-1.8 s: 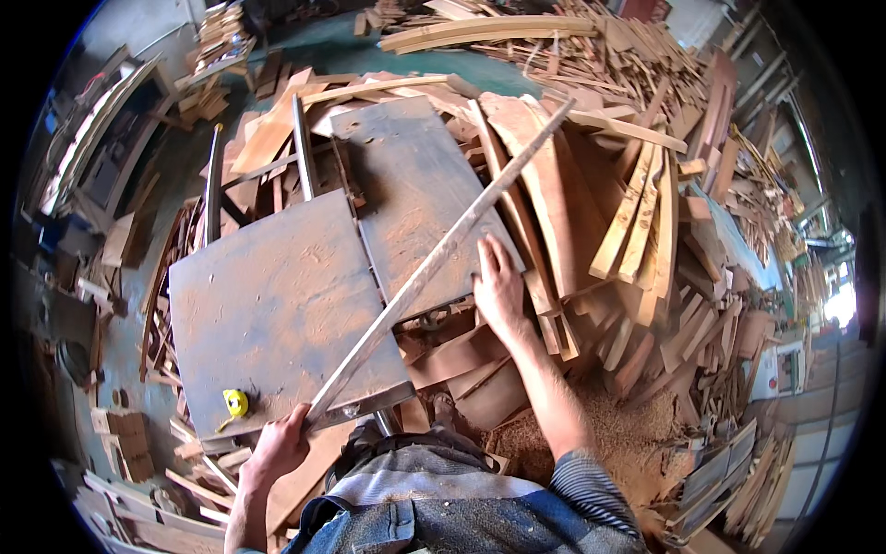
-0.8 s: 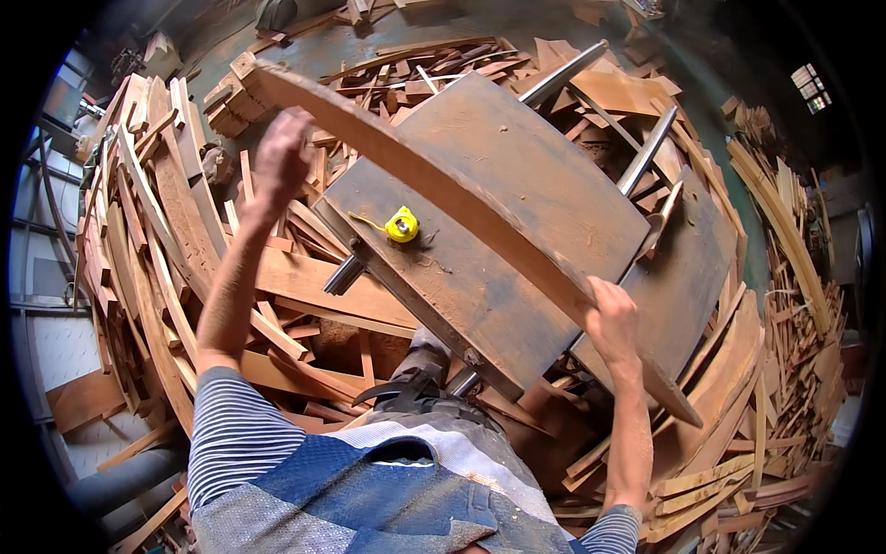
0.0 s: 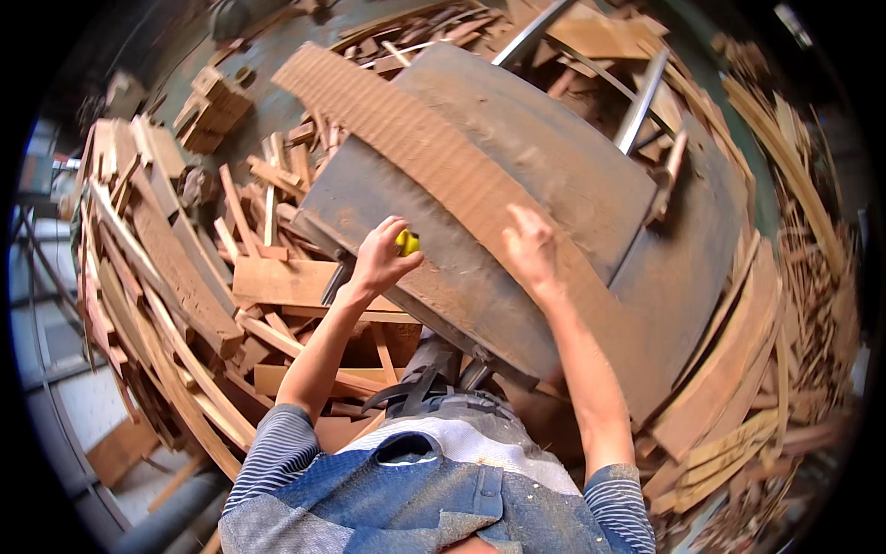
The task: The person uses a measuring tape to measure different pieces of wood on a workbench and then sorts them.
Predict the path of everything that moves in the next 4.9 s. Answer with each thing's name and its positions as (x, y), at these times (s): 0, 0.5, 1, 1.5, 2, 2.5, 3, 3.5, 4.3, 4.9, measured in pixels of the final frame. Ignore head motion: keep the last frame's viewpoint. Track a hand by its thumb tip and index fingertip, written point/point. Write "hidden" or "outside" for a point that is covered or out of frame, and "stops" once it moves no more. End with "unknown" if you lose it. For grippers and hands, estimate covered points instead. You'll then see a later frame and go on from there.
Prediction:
long wooden plank: (468, 187) (525, 242) (525, 242) (525, 245) (520, 260) (507, 275) (484, 307) (473, 298) (460, 293) (460, 293)
yellow tape measure: (406, 242) (561, 395) (542, 451) (558, 455) (537, 454) (530, 460) (514, 467) (536, 463) (520, 418) (471, 331)
grey sliding saw table: (478, 194) (478, 194) (478, 194) (478, 194) (526, 190) (523, 195) (513, 202) (503, 200) stops
left hand: (418, 253)/(406, 227) (546, 375)/(545, 371) (538, 323)/(544, 311) (525, 221)/(538, 185) (514, 232)/(511, 195) (497, 250)/(489, 215) (456, 281)/(452, 251) (462, 303)/(471, 264) (546, 387)/(529, 396) (497, 327)/(486, 318)
right hand: (511, 230)/(512, 209) (554, 387)/(547, 369) (512, 441)/(532, 425) (551, 447)/(556, 439) (525, 443)/(535, 441) (517, 449)/(530, 447) (500, 458)/(510, 455) (529, 456)/(538, 450) (529, 398)/(527, 390) (637, 424)/(633, 424)

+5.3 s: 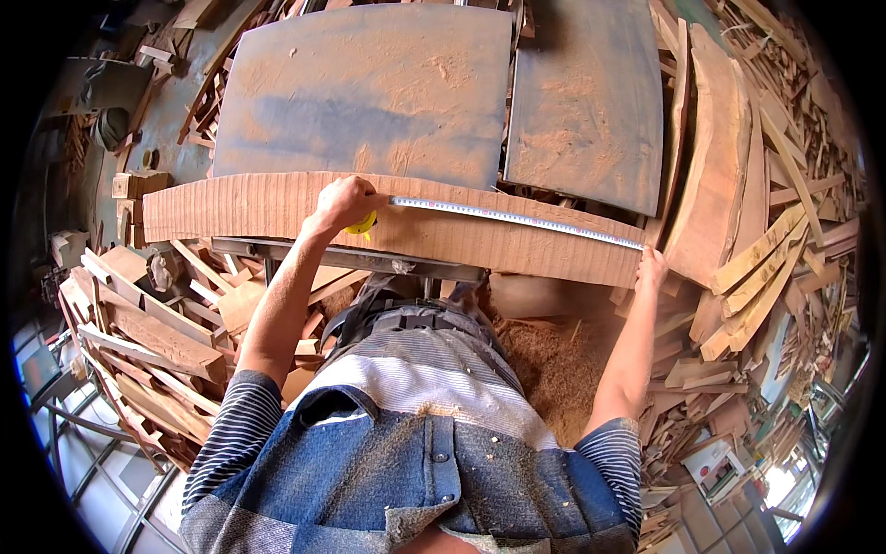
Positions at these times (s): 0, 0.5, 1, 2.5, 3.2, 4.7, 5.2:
long wooden plank: (388, 216) (388, 216) (388, 216) (388, 216) (375, 222) (386, 172) (392, 144)
yellow tape measure: (363, 222) (365, 223) (372, 223) (426, 286) (316, 284) (325, 234) (327, 206)
grey sliding saw table: (367, 111) (367, 111) (367, 111) (367, 111) (367, 111) (366, 81) (367, 58)
left hand: (385, 199)/(372, 202) (383, 199)/(367, 205) (387, 199)/(372, 204) (457, 272)/(451, 268) (320, 259)/(326, 264) (320, 196)/(328, 215) (323, 169)/(331, 186)
right hand: (645, 246)/(640, 248) (574, 222)/(577, 221) (475, 194)/(480, 197) (538, 280)/(535, 289) (542, 281)/(536, 284) (547, 230)/(539, 239) (632, 216)/(643, 221)

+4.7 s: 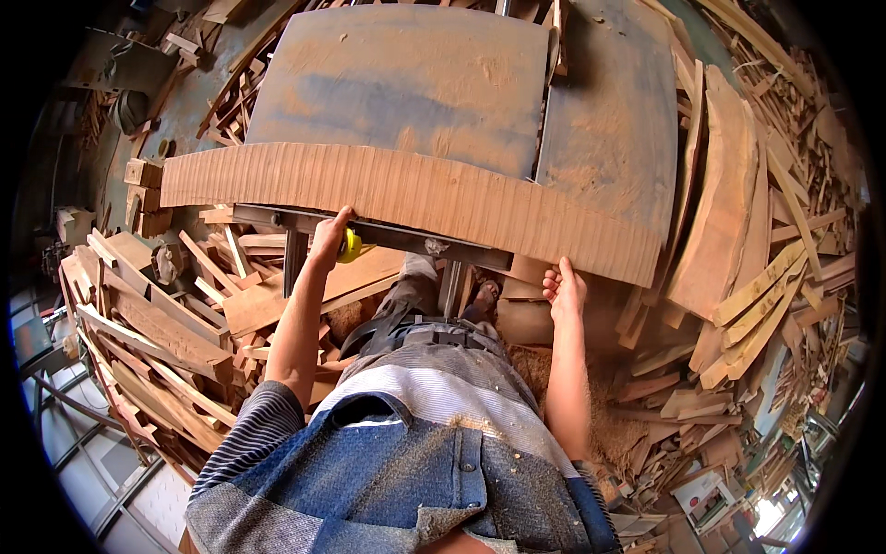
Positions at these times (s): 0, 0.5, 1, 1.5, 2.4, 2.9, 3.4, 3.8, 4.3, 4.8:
long wooden plank: (408, 191) (418, 163) (409, 176) (371, 214) (377, 225) (386, 239) (431, 280) (428, 258) (423, 202) (348, 193)
yellow tape measure: (349, 247) (353, 219) (354, 230) (353, 271) (352, 292) (331, 284) (287, 277) (280, 273) (298, 262) (378, 271)
grey sliding saw table: (401, 100) (406, 77) (407, 85) (394, 119) stops
left hand: (348, 208)/(353, 228) (353, 182)/(358, 199) (351, 192)/(359, 208) (349, 232)/(359, 251) (346, 252)/(351, 274) (308, 241)/(329, 252) (256, 242)/(282, 231) (249, 242)/(275, 229) (270, 228)/(294, 240) (388, 236)/(392, 230)
right hand: (564, 258)/(556, 267) (642, 249)/(651, 254) (663, 238)/(661, 249) (663, 254)/(655, 261) (674, 264)/(669, 272) (747, 302)/(747, 292) (806, 378)/(818, 359) (799, 361)/(811, 341) (761, 284)/(762, 259) (627, 259)/(638, 256)

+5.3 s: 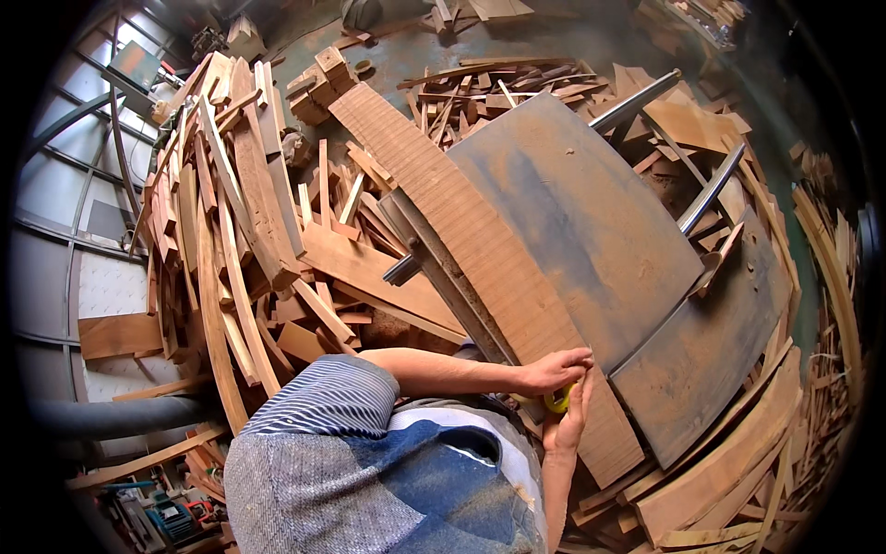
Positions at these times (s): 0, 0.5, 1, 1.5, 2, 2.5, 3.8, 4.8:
yellow tape measure: (559, 397) (601, 508) (631, 494) (623, 479) (624, 480) (624, 480) (566, 461) (616, 479)
left hand: (583, 372)/(592, 355) (421, 170)/(420, 173) (387, 160)/(399, 169) (449, 200)/(434, 178) (435, 195)/(431, 182) (448, 208)/(444, 196) (414, 178)/(394, 169) (515, 299)/(528, 275)
right hand: (583, 385)/(588, 364) (590, 517)/(604, 500) (616, 505)/(629, 489) (613, 487)/(621, 471) (614, 486)/(622, 471) (615, 488)/(625, 473) (558, 465)/(563, 447) (623, 467)/(628, 466)

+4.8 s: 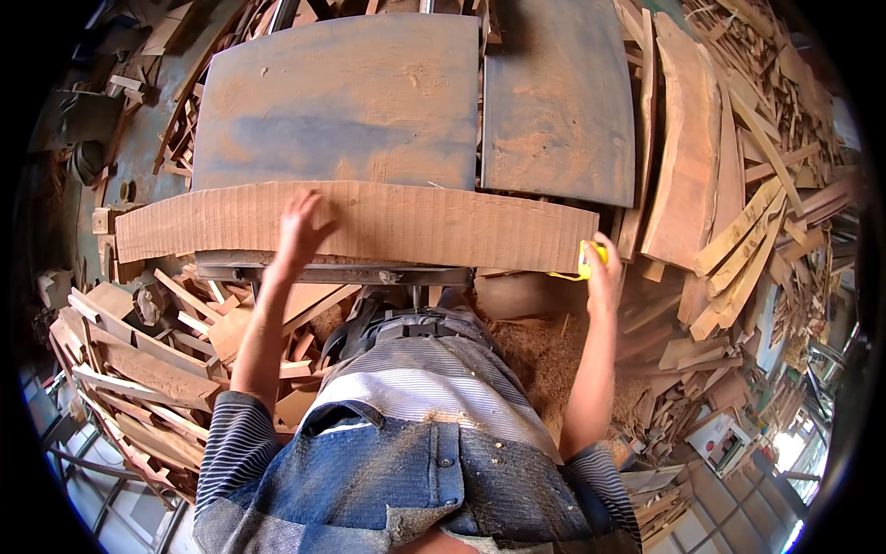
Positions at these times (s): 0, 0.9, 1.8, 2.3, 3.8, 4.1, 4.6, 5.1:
long wooden plank: (354, 220) (362, 231) (362, 240) (361, 240) (390, 228) (392, 195) (397, 145) (400, 130)
yellow tape measure: (592, 258) (637, 179) (611, 251) (589, 298) (558, 288) (561, 263) (505, 262) (436, 258)
grey sliding saw table: (339, 119) (339, 119) (339, 119) (339, 119) (339, 119) (342, 99) (345, 58) (351, 47)
left hand: (337, 222)/(324, 195) (301, 203)/(285, 177) (308, 222)/(292, 205) (310, 221)/(299, 212) (349, 274)/(353, 229) (339, 238)/(353, 196) (351, 199)/(356, 147) (452, 229)/(456, 228)
right hand: (586, 244)/(593, 235) (625, 180)/(641, 164) (605, 244)/(615, 237) (602, 284)/(601, 285) (580, 266)/(564, 267) (576, 237)/(567, 243) (521, 243)/(509, 235) (467, 241)/(472, 226)

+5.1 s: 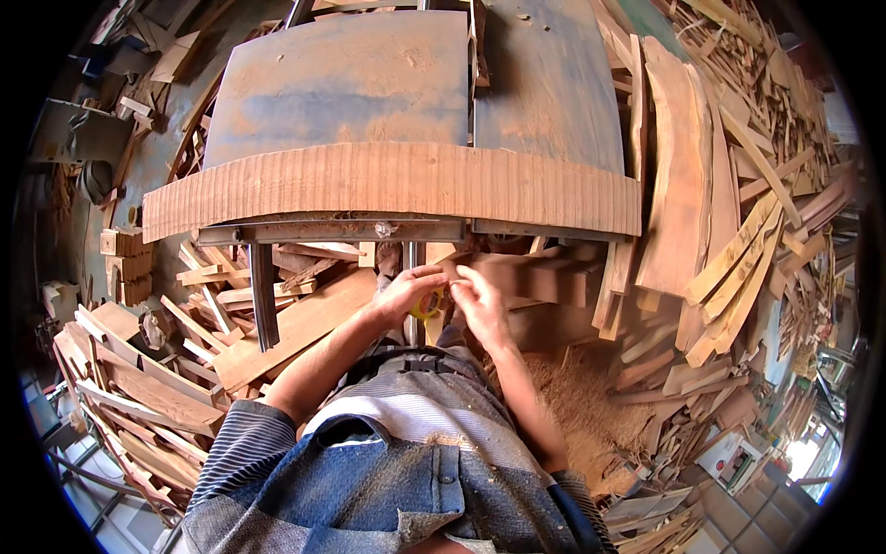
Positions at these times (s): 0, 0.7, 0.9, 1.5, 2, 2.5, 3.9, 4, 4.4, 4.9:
long wooden plank: (390, 177) (390, 177) (410, 176) (414, 175) (399, 152) (396, 135) (399, 92) (401, 90) (401, 84) (400, 74)
yellow tape measure: (428, 301) (499, 270) (591, 258) (572, 300) (567, 241) (564, 207) (562, 160) (563, 158) (562, 151) (561, 137)
grey sliding saw table: (343, 97) (343, 97) (355, 91) (356, 85) (348, 77) (348, 67) (355, 34) (355, 31) (354, 27) (355, 19)
left hand: (442, 274)/(447, 271) (453, 282)/(442, 236) (375, 250)/(365, 197) (357, 223)/(362, 185) (357, 198)/(365, 159) (362, 183)/(366, 143) (363, 135)/(368, 100) (364, 132)/(369, 96) (365, 127)/(368, 89) (366, 113)/(370, 78)
right hand: (457, 285)/(463, 269) (507, 269)/(502, 263) (598, 258)/(586, 256) (601, 291)/(581, 286) (574, 214)/(569, 220) (571, 180)/(568, 192) (570, 135)/(567, 145) (570, 134)/(568, 143) (568, 128)/(568, 136) (567, 116)/(567, 124)

